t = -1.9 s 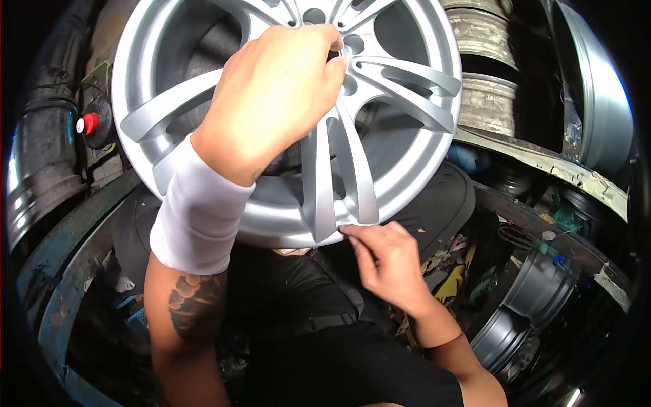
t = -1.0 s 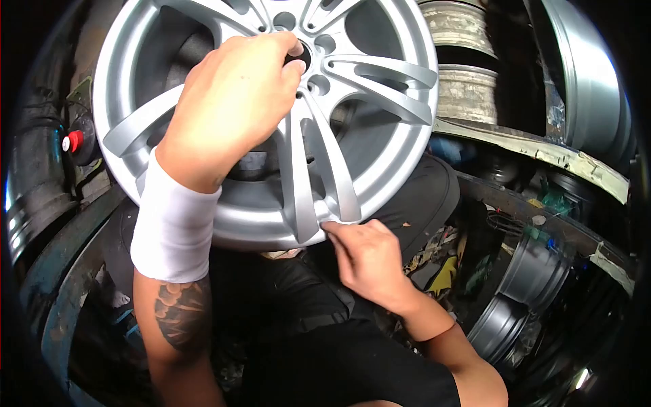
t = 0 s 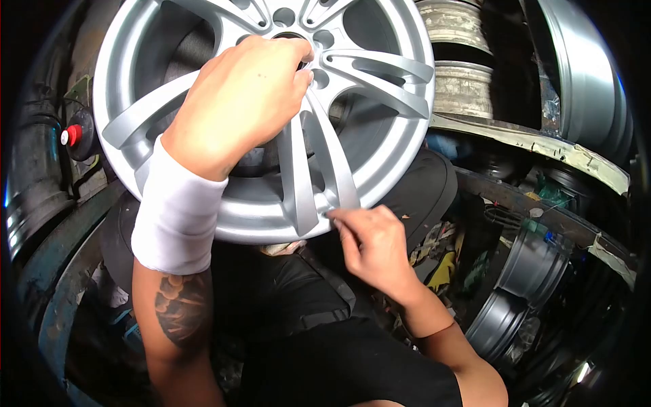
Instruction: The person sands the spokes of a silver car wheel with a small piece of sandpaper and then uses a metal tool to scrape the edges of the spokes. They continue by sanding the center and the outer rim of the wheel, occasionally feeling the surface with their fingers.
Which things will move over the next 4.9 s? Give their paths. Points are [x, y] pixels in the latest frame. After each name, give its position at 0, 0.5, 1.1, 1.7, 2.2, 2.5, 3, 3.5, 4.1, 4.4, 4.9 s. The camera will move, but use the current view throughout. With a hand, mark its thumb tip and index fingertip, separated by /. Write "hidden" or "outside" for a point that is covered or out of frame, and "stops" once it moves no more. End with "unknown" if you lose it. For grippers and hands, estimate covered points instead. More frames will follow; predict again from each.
small folded sandpaper strip: [330, 218] [336, 208] [327, 221] [325, 217] [325, 219] [331, 216] [331, 208] [325, 217] [331, 213] [326, 220] [365, 204]
left hand: [304, 71]/[303, 52] [291, 76]/[287, 55] [293, 68]/[289, 45] [295, 67]/[291, 45] [291, 72]/[292, 50] [285, 71]/[296, 51] [289, 83]/[307, 66] [296, 96]/[307, 86] [289, 97]/[296, 84] [314, 153]/[320, 148] [319, 236]/[312, 233]
right hand: [341, 224]/[334, 214] [346, 214]/[339, 205] [336, 227]/[328, 219] [333, 225]/[332, 222] [330, 228]/[330, 226] [339, 222]/[338, 219] [336, 214]/[341, 217] [329, 224]/[332, 224] [337, 220]/[335, 216] [336, 227]/[329, 220] [372, 208]/[365, 198]

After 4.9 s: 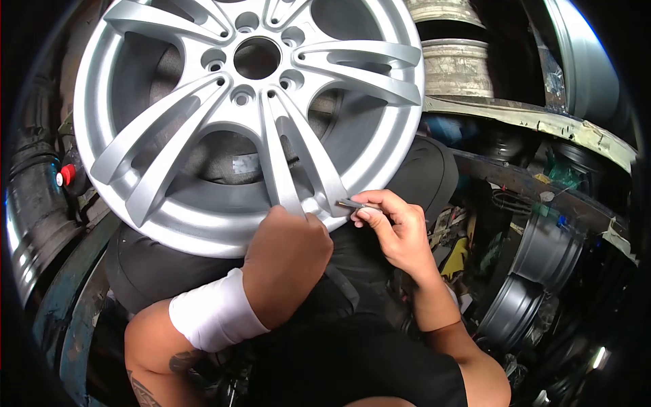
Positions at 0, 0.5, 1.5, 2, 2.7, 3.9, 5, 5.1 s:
small folded sandpaper strip: [356, 206] [369, 196] [330, 210] [317, 217] stops
left hand: [309, 245]/[302, 241] [352, 218]/[331, 211] [286, 100]/[283, 93] [285, 108]/[283, 100] [284, 103]/[273, 100] [287, 114]/[275, 111] [285, 113]/[273, 109] [284, 111]/[272, 107]
right hand: [364, 210]/[355, 200] [365, 201]/[368, 168] [338, 218]/[321, 203] [332, 225]/[327, 220] [333, 227]/[321, 221] [337, 219]/[322, 210] [333, 227]/[321, 219] [335, 226]/[325, 219]

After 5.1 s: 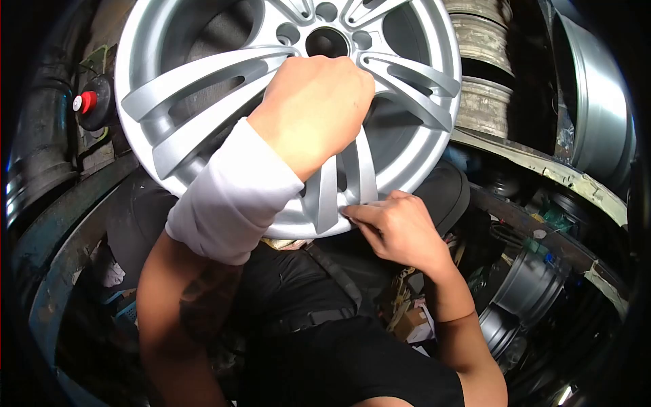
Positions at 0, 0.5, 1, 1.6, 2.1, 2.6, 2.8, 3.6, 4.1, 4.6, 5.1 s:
silver alloy car wheel: [328, 48] [331, 48] [332, 50] [333, 50] [333, 49] [334, 49] [334, 48] [333, 49] [331, 48] [334, 49] [349, 47]
small folded sandpaper strip: [346, 214] [345, 215] [344, 216] [344, 213] [345, 214] [344, 217] [342, 215] [355, 214] [348, 215] [405, 216] [449, 37]
left hand: [352, 104]/[342, 96] [341, 84]/[339, 69] [340, 76]/[336, 59] [332, 89]/[328, 70] [330, 90]/[325, 69] [331, 90]/[327, 71] [333, 92]/[329, 73] [327, 96]/[323, 76] [325, 95]/[321, 79] [350, 159]/[335, 158] [347, 252]/[334, 222]
right hand: [363, 223]/[354, 214] [357, 226]/[349, 216] [356, 225]/[348, 215] [358, 222]/[351, 213] [353, 218]/[347, 215] [354, 222]/[352, 219] [349, 223]/[350, 223] [364, 215]/[359, 209] [361, 228]/[356, 216] [411, 224]/[400, 201] [460, 43]/[439, 23]

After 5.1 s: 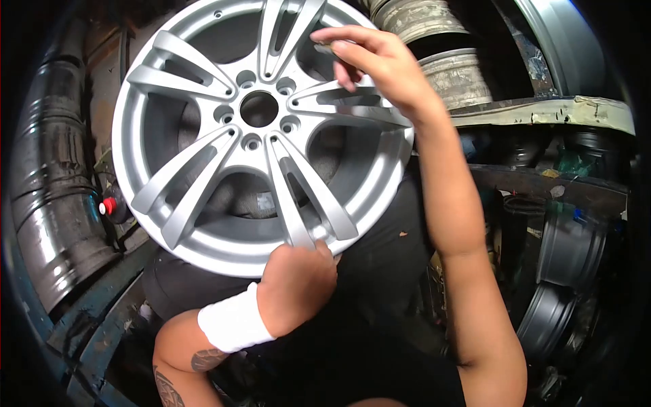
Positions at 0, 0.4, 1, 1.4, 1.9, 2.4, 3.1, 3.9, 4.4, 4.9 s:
silver alloy car wheel: [258, 109] [268, 104] [274, 105] [276, 105] [272, 105] [257, 111] [251, 115] [254, 115] stops
small folded sandpaper strip: [325, 49] [288, 66] hidden hidden hidden [315, 220] [325, 240] [324, 246] [326, 246] [331, 237]
left hand: [332, 277]/[313, 253] [341, 272]/[327, 240] [327, 251]/[328, 230] [336, 266]/[338, 237] [347, 276]/[332, 258] [233, 110]/[221, 128] [247, 126]/[243, 122] [253, 136]/[249, 131] [253, 137]/[249, 133] [259, 142]/[256, 134]
right hand: [334, 49]/[313, 42] [300, 76]/[291, 66] [262, 193]/[260, 180] [262, 207]/[258, 195] [274, 167]/[273, 165] [326, 219]/[316, 213] [335, 242]/[332, 236] [339, 248]/[326, 243] [340, 248]/[325, 241] [340, 239]/[332, 233]

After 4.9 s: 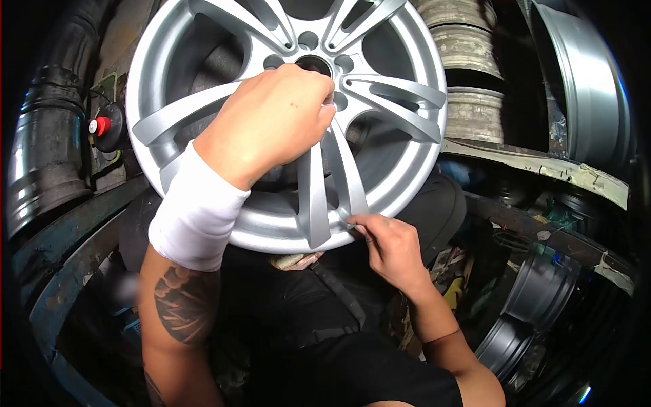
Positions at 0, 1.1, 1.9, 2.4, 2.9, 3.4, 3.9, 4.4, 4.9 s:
small folded sandpaper strip: [351, 225] [336, 237] [374, 39] hidden hidden hidden hidden [400, 120] [325, 148]
larger gray sandpaper piece: hidden hidden hidden hidden hidden hidden hidden [150, 267] [347, 183]
left hand: [322, 104]/[316, 95] [319, 135]/[311, 130] [336, 255]/[329, 228] [371, 247]/[358, 241] [370, 257]/[360, 255] [376, 264]/[362, 256] [113, 275]/[115, 274] [161, 265]/[148, 268] [387, 222]/[359, 202]
right hand: [359, 229]/[354, 221] [350, 235]/[342, 226] [406, 47]/[397, 40] [416, 72]/[402, 66] [400, 59]/[384, 53] [379, 63]/[362, 47] [405, 114]/[391, 102] [397, 134]/[395, 127] [365, 173]/[360, 110]

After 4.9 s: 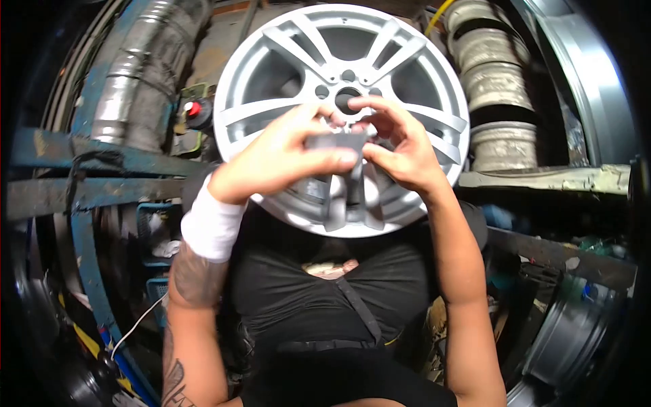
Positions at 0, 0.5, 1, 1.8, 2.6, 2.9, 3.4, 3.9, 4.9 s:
larger gray sandpaper piece: [336, 146] [379, 111] [419, 117] [357, 227] [356, 215] [355, 227] [362, 219] [362, 213] [358, 224]
left hand: [353, 164]/[342, 158] [387, 115]/[385, 113] [390, 94]/[377, 99] [297, 29]/[299, 20] [300, 25]/[292, 21] [302, 24]/[294, 20] [307, 26]/[298, 16] [310, 17]/[304, 32] [315, 23]/[323, 24]
right hand: [358, 150]/[352, 105] [385, 158]/[400, 102] [417, 130]/[420, 131] [361, 232]/[366, 227] [366, 222]/[368, 222] [363, 237]/[358, 217] [359, 221]/[367, 232] [357, 214]/[364, 235] [374, 234]/[357, 212]

